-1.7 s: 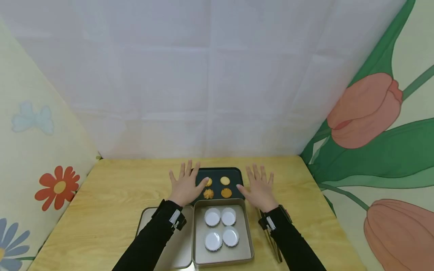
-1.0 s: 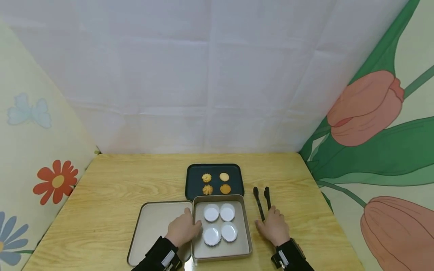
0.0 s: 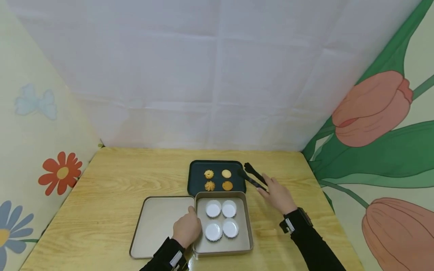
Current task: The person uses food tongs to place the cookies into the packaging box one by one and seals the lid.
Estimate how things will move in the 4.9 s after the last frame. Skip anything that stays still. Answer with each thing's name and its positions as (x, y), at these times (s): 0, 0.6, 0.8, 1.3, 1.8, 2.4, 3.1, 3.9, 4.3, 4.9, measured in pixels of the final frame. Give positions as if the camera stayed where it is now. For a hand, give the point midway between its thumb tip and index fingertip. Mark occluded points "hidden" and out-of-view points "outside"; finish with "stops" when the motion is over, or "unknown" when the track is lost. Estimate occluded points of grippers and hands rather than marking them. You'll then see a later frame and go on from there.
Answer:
black-tipped metal food tongs: (267, 187) (251, 179) (250, 177) (247, 176) (249, 176) (255, 186) (257, 212) (259, 188) (255, 182) (252, 184)
pale round cookie: (227, 174) (227, 174) (227, 174) (225, 172) (226, 173) (226, 177) (229, 206) stops
right hand: (255, 183) (239, 177) (237, 176) (232, 175) (234, 175) (241, 185) (243, 212) (245, 188) (242, 183) (239, 187)

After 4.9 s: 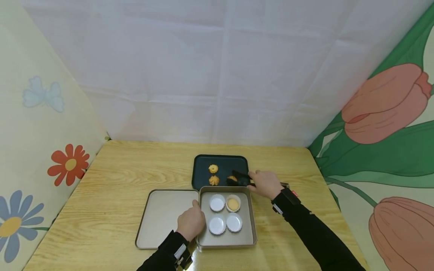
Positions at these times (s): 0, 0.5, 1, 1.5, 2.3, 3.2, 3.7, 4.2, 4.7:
black-tipped metal food tongs: (256, 181) (256, 180) (256, 180) (258, 179) (268, 207) (267, 224) (268, 224) (263, 201) (242, 165)
golden-brown round cookie: (232, 180) (232, 179) (232, 179) (233, 173) (234, 199) (234, 221) stops
right hand: (243, 183) (242, 182) (243, 183) (245, 178) (254, 208) (250, 227) (251, 225) (247, 200) (228, 166)

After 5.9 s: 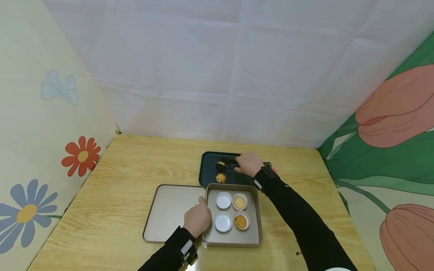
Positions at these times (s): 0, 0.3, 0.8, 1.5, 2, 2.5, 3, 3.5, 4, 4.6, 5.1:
black-tipped metal food tongs: (241, 163) (243, 164) (252, 168) (255, 202) (253, 202) (253, 196) (251, 170) (244, 175) (242, 175) (243, 175) (246, 173)
yellow swirl cookie: (221, 165) (222, 165) (221, 161) (225, 198) (223, 200) stops
right hand: (230, 168) (231, 167) (237, 168) (239, 203) (238, 204) (238, 196) (237, 172) (231, 176) (230, 178) (231, 178) (233, 174)

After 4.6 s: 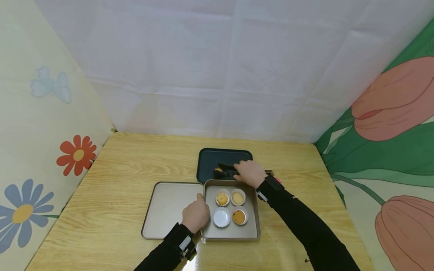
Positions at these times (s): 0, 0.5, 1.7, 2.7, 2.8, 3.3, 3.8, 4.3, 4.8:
black-tipped metal food tongs: (241, 172) (244, 169) (254, 216) (255, 215) (256, 213) (279, 187) (290, 184) (286, 195) (283, 202)
orange flower-shaped cookie: (218, 171) (220, 167) (220, 214) (222, 217) stops
right hand: (229, 174) (231, 170) (238, 217) (240, 216) (241, 214) (267, 177) (283, 174) (281, 188) (277, 195)

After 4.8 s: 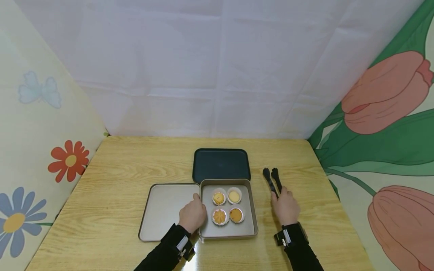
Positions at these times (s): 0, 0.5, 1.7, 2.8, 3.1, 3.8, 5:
square metal box lid: (171, 212) (171, 212) (171, 212) (171, 212) (170, 211) (173, 201) (225, 185)
left hand: (193, 204) (193, 204) (193, 203) (133, 213) (131, 211) (147, 185) (184, 170)
right hand: (273, 191) (273, 193) (272, 193) (269, 180) (266, 182) (248, 183) (248, 165)

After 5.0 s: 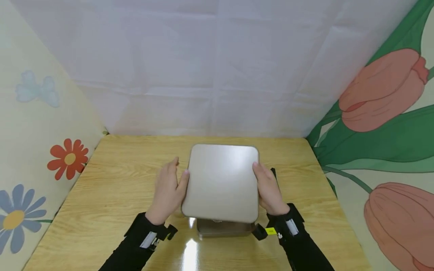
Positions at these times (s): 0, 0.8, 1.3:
square metal box lid: (222, 182) (225, 202) (226, 205)
left hand: (181, 167) (191, 192) (192, 197)
right hand: (245, 163) (243, 180) (242, 183)

